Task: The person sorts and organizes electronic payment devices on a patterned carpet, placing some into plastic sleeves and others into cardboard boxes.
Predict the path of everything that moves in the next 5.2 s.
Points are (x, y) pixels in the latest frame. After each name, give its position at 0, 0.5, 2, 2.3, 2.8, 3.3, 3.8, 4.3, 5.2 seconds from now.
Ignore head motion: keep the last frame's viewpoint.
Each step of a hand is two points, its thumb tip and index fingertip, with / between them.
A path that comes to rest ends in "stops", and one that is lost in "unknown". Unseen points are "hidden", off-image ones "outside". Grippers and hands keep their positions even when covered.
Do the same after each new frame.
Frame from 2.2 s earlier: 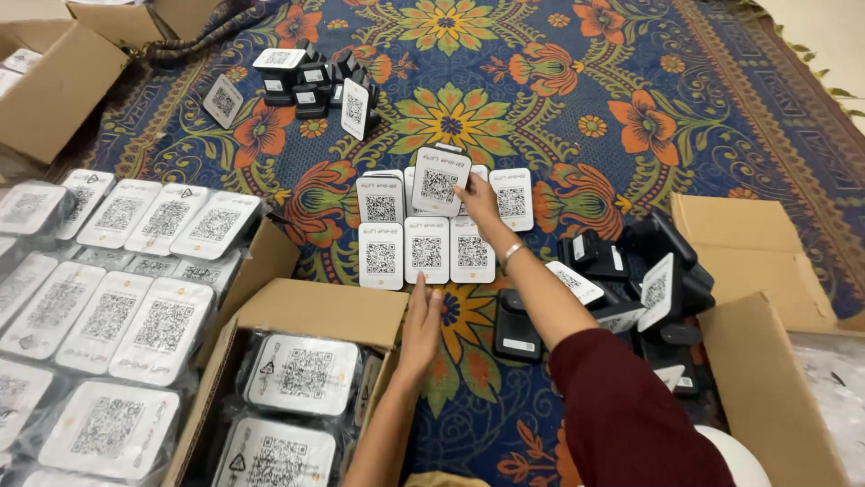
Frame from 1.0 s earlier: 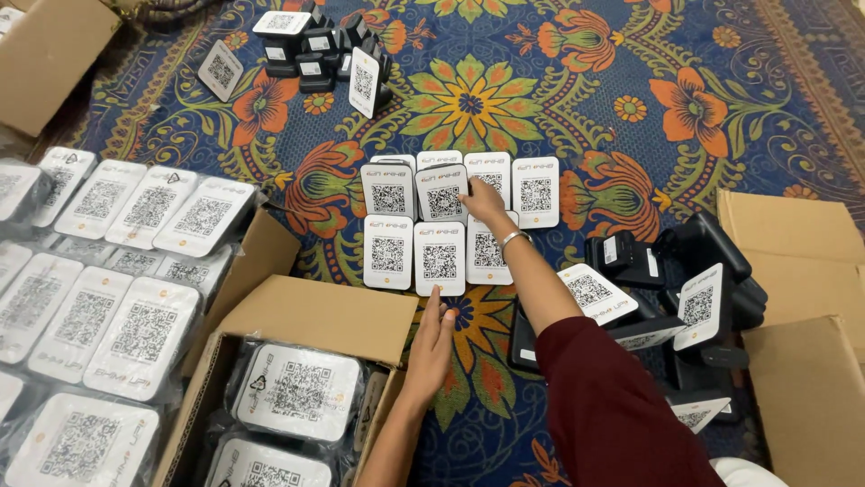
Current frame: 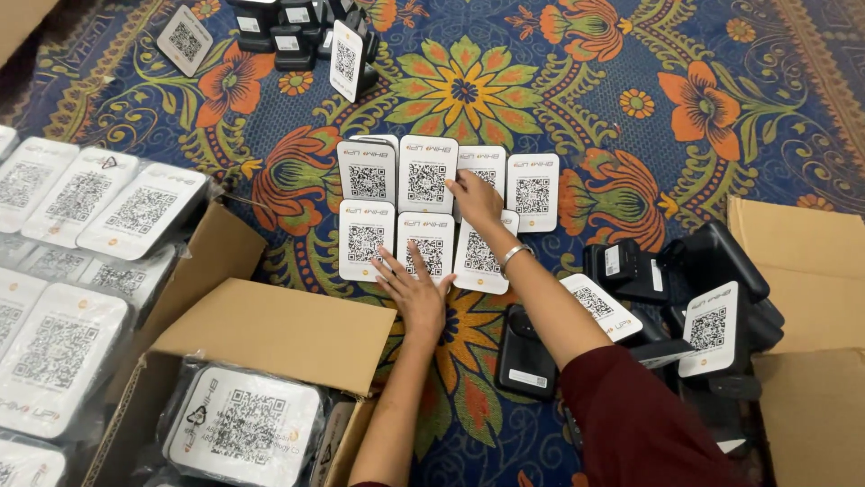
QR payment device: (427, 176) (428, 186) (422, 204) stops
QR payment device: (595, 307) (595, 307) (563, 301) (543, 260) (529, 263) (512, 270) (521, 283) stops
QR payment device: (630, 271) (630, 271) (630, 271) (630, 271) (630, 271) (598, 283) (601, 261) (579, 233) (549, 205)
left hand: (455, 272)/(406, 242) (449, 273)/(407, 242) (539, 282)/(535, 267) (520, 280)/(515, 272) (515, 304)/(513, 279) (537, 302)/(536, 266) (645, 310)/(636, 230) (595, 225)/(575, 187) (573, 253)/(557, 207)
right hand: (447, 183)/(454, 182) (448, 203)/(461, 185) (598, 348)/(561, 271) (563, 271)/(583, 255) (543, 277)/(550, 254) (579, 280)/(611, 234) (644, 240)/(621, 236) (603, 251)/(604, 224) (586, 216)/(602, 207)

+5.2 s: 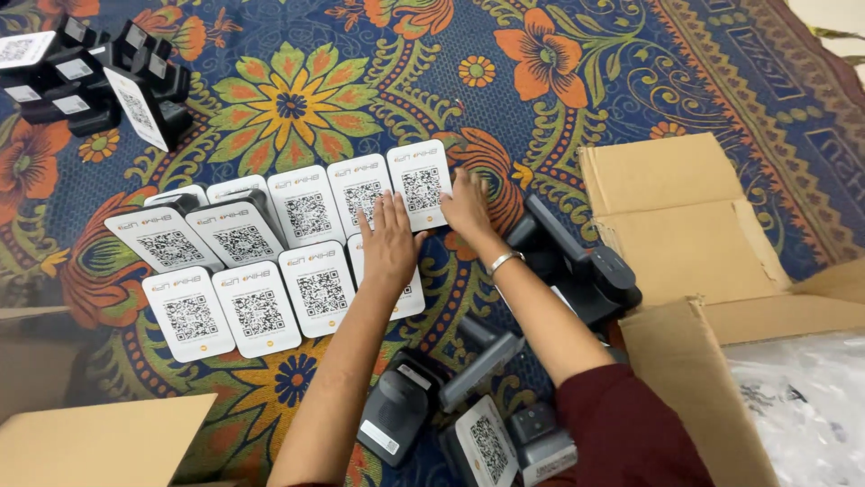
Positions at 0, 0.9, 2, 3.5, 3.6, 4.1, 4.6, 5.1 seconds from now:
QR payment device: (551, 234) (463, 174) (476, 167) (485, 169) (486, 168) (470, 173) stops
QR payment device: (601, 281) (601, 281) (601, 281) (544, 159) (539, 159) (529, 152) (526, 168) (526, 168)
QR payment device: (511, 297) (511, 297) (511, 297) (511, 297) (511, 297) (511, 297) (591, 270) (493, 236)
left hand: (426, 231)/(395, 191) (457, 174)/(446, 188) (461, 208)/(433, 193) (490, 236)/(494, 224) (491, 236)/(496, 223) (514, 225)/(508, 222) (598, 288)/(590, 247) (455, 200)/(466, 191)
right hand: (444, 189)/(457, 176) (469, 213)/(468, 170) (465, 209)/(510, 171) (560, 158)/(554, 147) (559, 155)/(550, 146) (551, 160)/(583, 133) (579, 191)/(592, 202) (502, 222)/(483, 220)

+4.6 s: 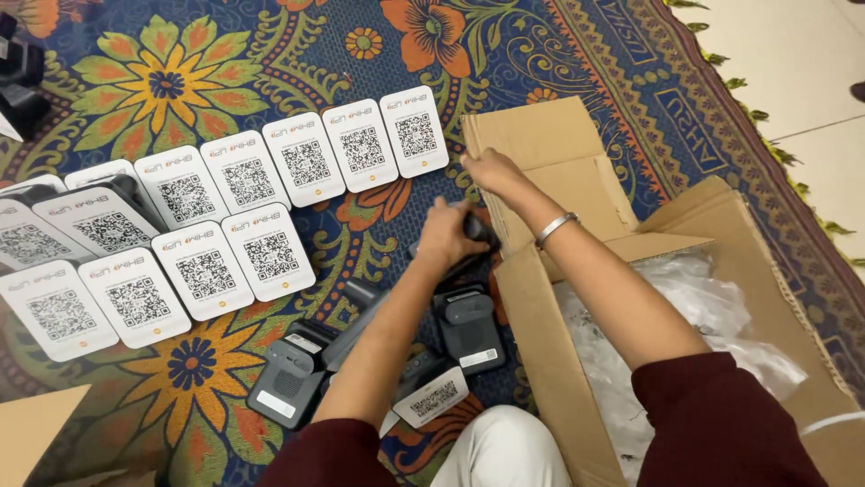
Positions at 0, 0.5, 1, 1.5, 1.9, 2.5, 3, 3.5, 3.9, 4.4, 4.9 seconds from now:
QR payment device: (466, 237) (353, 213) (315, 250) (311, 247) (308, 257) stops
QR payment device: (358, 322) (358, 322) (358, 322) (358, 322) (368, 326) (393, 227) (381, 224) (375, 215) (383, 253) stops
QR payment device: (469, 329) (469, 329) (469, 329) (469, 329) (469, 329) (469, 329) (469, 329) (469, 329) (479, 356) (442, 250) (463, 197)
left hand: (484, 253)/(473, 214) (312, 178)/(333, 168) (290, 228)/(277, 200) (338, 243)/(313, 208) (385, 323)/(376, 312) (377, 197)/(372, 183) (357, 186)/(358, 184) (424, 230)/(413, 208) (478, 354)/(475, 302) (415, 236)/(406, 200) (411, 193)/(416, 153)
right hand: (460, 160)/(478, 170) (375, 198)/(360, 197) (350, 236)/(345, 227) (359, 228)/(358, 227) (395, 245)/(401, 255) (415, 216)/(412, 209) (403, 209)/(401, 207) (422, 223)/(429, 225) (469, 212)/(463, 202) (476, 207)/(461, 211) (469, 161)/(463, 161)

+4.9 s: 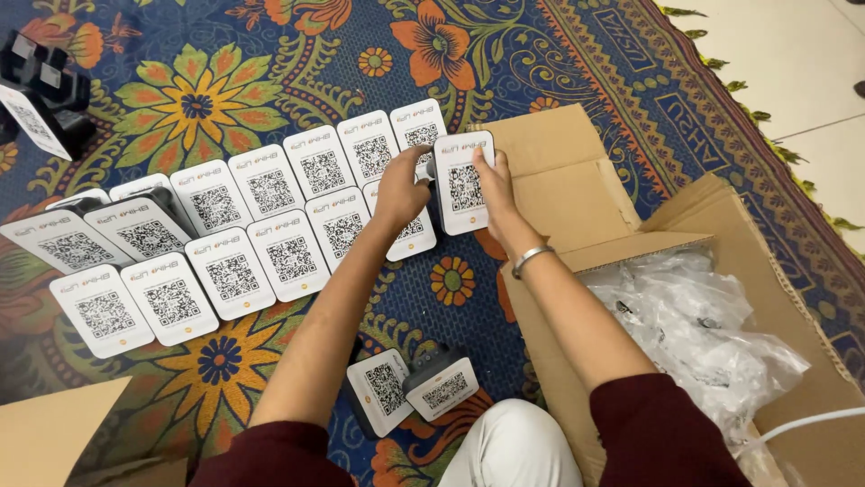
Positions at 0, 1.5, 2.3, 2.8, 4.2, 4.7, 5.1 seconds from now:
QR payment device: (466, 183) (472, 220) stops
QR payment device: hidden (312, 366) (182, 383) (162, 394) (100, 381) stops
QR payment device: (381, 391) (381, 391) (381, 391) (381, 391) (246, 374) (189, 372) (190, 373)
left hand: (422, 183)/(426, 147) (318, 352)/(317, 318) (163, 372)/(104, 321) (181, 416)/(176, 409) (273, 365)/(279, 345) (164, 434)/(128, 403) (182, 435)/(157, 416)
right hand: (473, 153)/(469, 154) (336, 300)/(333, 288) (203, 384)/(199, 355) (175, 400)/(179, 369) (299, 334)/(317, 323) (238, 353)/(241, 327) (237, 359)/(241, 337)

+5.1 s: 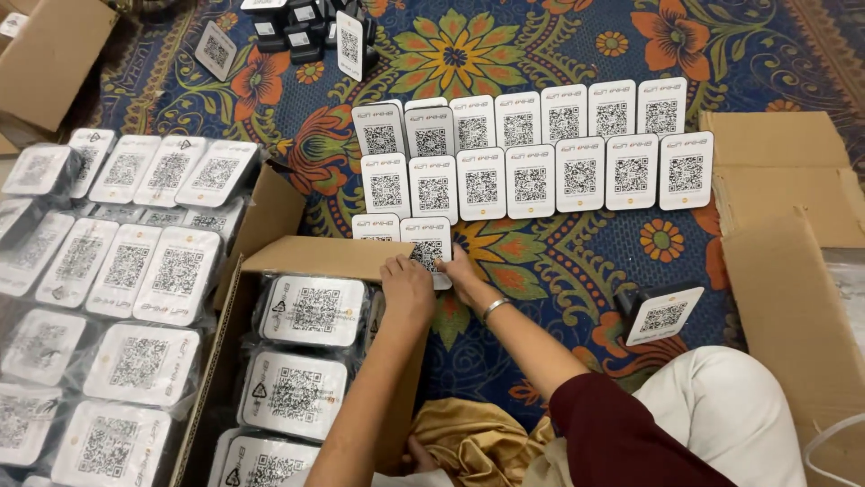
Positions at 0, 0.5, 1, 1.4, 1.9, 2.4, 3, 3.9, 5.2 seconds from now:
QR payment device: (426, 250) (428, 280) (428, 280) (427, 287) (414, 294) stops
QR payment device: (662, 317) (662, 317) (618, 376) (523, 285) (473, 262) (473, 289) stops
QR payment device: (314, 310) (314, 310) (314, 310) (314, 310) (305, 332) (309, 334) (301, 335) (528, 341) (500, 334)
clear plastic sleeve: (314, 310) (314, 310) (314, 310) (314, 310) (305, 332) (309, 334) (302, 334) (520, 339) (507, 323)
left hand: (422, 285)/(408, 268) (619, 330)/(590, 296) (603, 317)/(606, 299) (439, 290)/(430, 258) (359, 347)/(299, 294) (284, 301)/(261, 311) (298, 309)/(277, 304) (486, 318)/(487, 317) (423, 280)/(427, 284)
right hand: (433, 262)/(437, 247) (621, 240)/(630, 249) (617, 339)/(600, 322) (509, 308)/(508, 279) (475, 290)/(478, 267) (333, 358)/(350, 296) (343, 369)/(309, 306) (588, 357)/(605, 305) (565, 324)/(541, 306)

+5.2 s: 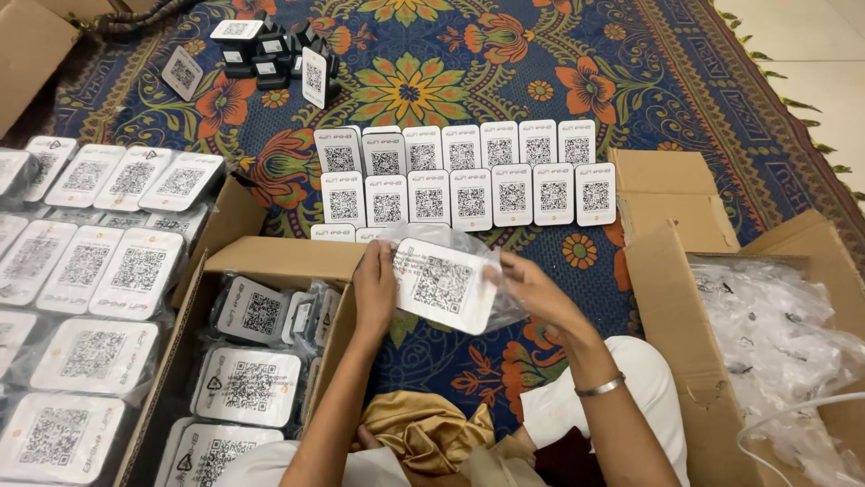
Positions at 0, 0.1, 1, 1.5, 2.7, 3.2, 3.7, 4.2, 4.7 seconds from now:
QR payment device: (443, 284) (446, 299) (473, 260) hidden (452, 272) stops
clear plastic sleeve: (449, 277) (442, 287) (401, 249) (435, 238) (767, 328) (697, 303) hidden hidden hidden
left hand: (383, 245)/(386, 252) (392, 243)/(392, 252) (322, 235)/(335, 235) (394, 233)/(376, 216) (677, 320)/(647, 274) (653, 290)/(626, 251) (587, 266)/(566, 241) (351, 250)/(349, 243) (227, 255)/(231, 242)
right hand: (490, 269)/(474, 262) (469, 294)/(462, 278) (479, 273)/(485, 259) (469, 253)/(476, 210) (728, 332)/(741, 305) (643, 324)/(653, 300) (684, 308)/(671, 287) (374, 303)/(365, 293) (271, 334)/(269, 324)

